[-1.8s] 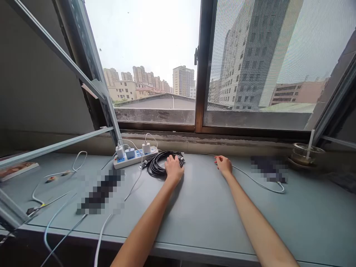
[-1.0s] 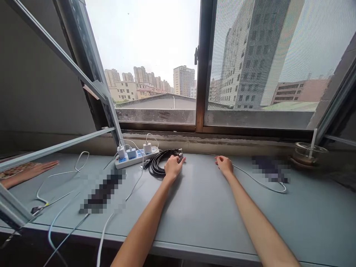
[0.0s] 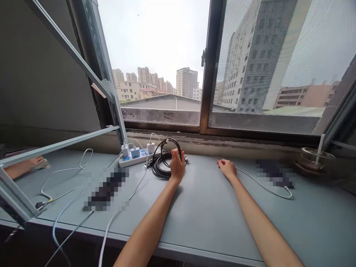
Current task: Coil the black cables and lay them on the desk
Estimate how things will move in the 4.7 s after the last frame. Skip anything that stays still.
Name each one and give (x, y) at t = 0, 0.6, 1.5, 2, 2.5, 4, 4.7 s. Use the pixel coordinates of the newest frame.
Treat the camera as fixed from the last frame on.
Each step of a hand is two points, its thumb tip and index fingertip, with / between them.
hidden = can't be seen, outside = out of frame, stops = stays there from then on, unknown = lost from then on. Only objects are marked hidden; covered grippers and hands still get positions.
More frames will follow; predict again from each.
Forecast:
black HDMI cable: (167, 154) (185, 144) (179, 148) (178, 149) (201, 149) (257, 136) (219, 142)
left hand: (181, 152)/(181, 150) (200, 160)/(203, 153) (194, 153)/(196, 154) (193, 153)/(194, 153) (190, 149)/(187, 146) (192, 125)/(195, 134) (188, 128)/(177, 125)
right hand: (218, 162)/(220, 162) (217, 163)/(220, 164) (220, 155)/(220, 158) (205, 133)/(197, 146) (236, 113)/(226, 119) (317, 89)/(293, 82) (228, 113)/(225, 104)

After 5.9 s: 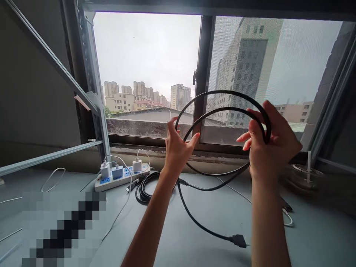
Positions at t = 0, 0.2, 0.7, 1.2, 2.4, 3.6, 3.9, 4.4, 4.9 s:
black HDMI cable: (218, 145) (216, 144) (231, 165) (282, 144) (210, 141) (204, 151) (206, 139) (215, 157) (214, 129)
left hand: (200, 133)/(187, 124) (185, 126)/(185, 142) (202, 137)/(195, 152) (236, 164)/(237, 214) unknown
right hand: (250, 121)/(261, 103) (250, 121)/(260, 107) (259, 128)/(255, 114) outside (237, 122)/(232, 124) (209, 133)/(211, 143) (227, 127)/(225, 138) (225, 137)/(220, 125) (227, 128)/(230, 112)

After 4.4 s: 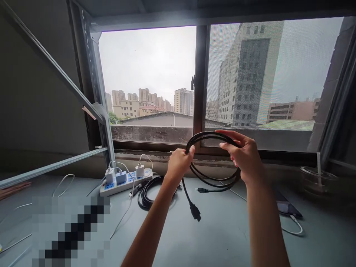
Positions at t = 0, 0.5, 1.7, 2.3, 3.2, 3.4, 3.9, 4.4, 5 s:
black HDMI cable: (213, 162) (207, 136) (194, 158) (186, 161) (200, 147) (201, 147) (204, 151) (195, 149) (202, 176)
right hand: (220, 142)/(216, 130) (219, 134)/(223, 118) (207, 138)/(207, 133) (195, 144)/(200, 153) (203, 139)/(204, 139) (208, 136)/(211, 136) (215, 132)/(221, 130) (206, 145)/(212, 134) (210, 167)/(212, 166)

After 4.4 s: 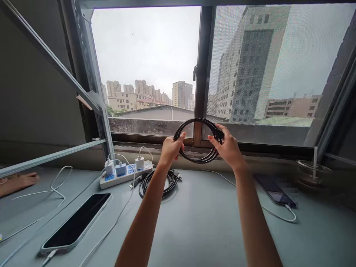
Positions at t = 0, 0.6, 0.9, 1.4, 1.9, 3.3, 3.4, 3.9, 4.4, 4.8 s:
black HDMI cable: (197, 140) (202, 168) (203, 181) (200, 183) stops
left hand: (186, 134)/(183, 150) (191, 173)/(190, 176) (195, 183)/(193, 184) (195, 158)/(192, 169) (195, 201)/(190, 213) (169, 180)/(168, 191) (172, 182)/(171, 192) (177, 185)/(177, 188) (177, 182)/(177, 181) (174, 186)/(172, 187)
right hand: (208, 137)/(214, 126) (209, 160)/(211, 159) (209, 171)/(210, 171) (211, 172)/(213, 171) (211, 173)/(212, 173) (208, 184)/(205, 183) (207, 184)/(205, 183) (205, 185)/(203, 185) (204, 182)/(204, 182) (206, 180)/(208, 182)

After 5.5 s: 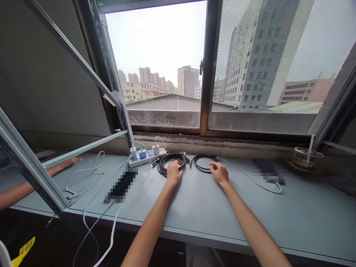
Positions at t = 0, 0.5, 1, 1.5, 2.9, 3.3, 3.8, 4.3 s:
black HDMI cable: (171, 164) (169, 159) (150, 146) (159, 145) (170, 133) (168, 125) (172, 123) (162, 129)
left hand: (182, 169)/(181, 166) (180, 158)/(180, 160) (154, 150)/(159, 152) (161, 155)/(165, 156) (178, 121)/(179, 117) (154, 117)/(162, 116) (159, 113)/(166, 124) (126, 111)/(139, 122)
right hand: (209, 165)/(211, 166) (211, 167)/(209, 167) (194, 177)/(191, 177) (186, 183)/(181, 182) (170, 136)/(175, 135) (201, 121)/(206, 125) (191, 126)/(196, 118) (203, 132)/(204, 129)

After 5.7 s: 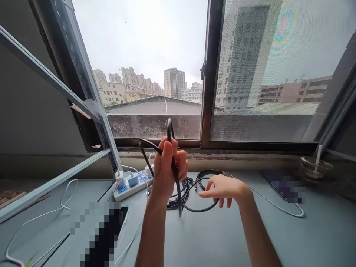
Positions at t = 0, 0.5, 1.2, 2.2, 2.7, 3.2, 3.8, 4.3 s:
black HDMI cable: (177, 174) (179, 179) (193, 161) (198, 170) (226, 159) (213, 180) (209, 181) (231, 162)
left hand: (171, 141)/(175, 157) (154, 135)/(161, 151) (150, 139)/(147, 130) (182, 144)/(208, 160) (146, 142)/(147, 177) (196, 149)/(197, 183) (223, 174)/(221, 174) (207, 156)/(193, 135)
right hand: (200, 194)/(209, 198) (217, 178)/(218, 179) (273, 141)/(271, 129) (200, 180)/(201, 147) (252, 144)/(260, 127) (211, 179)/(211, 150) (221, 160)/(218, 147) (257, 154)/(265, 139)

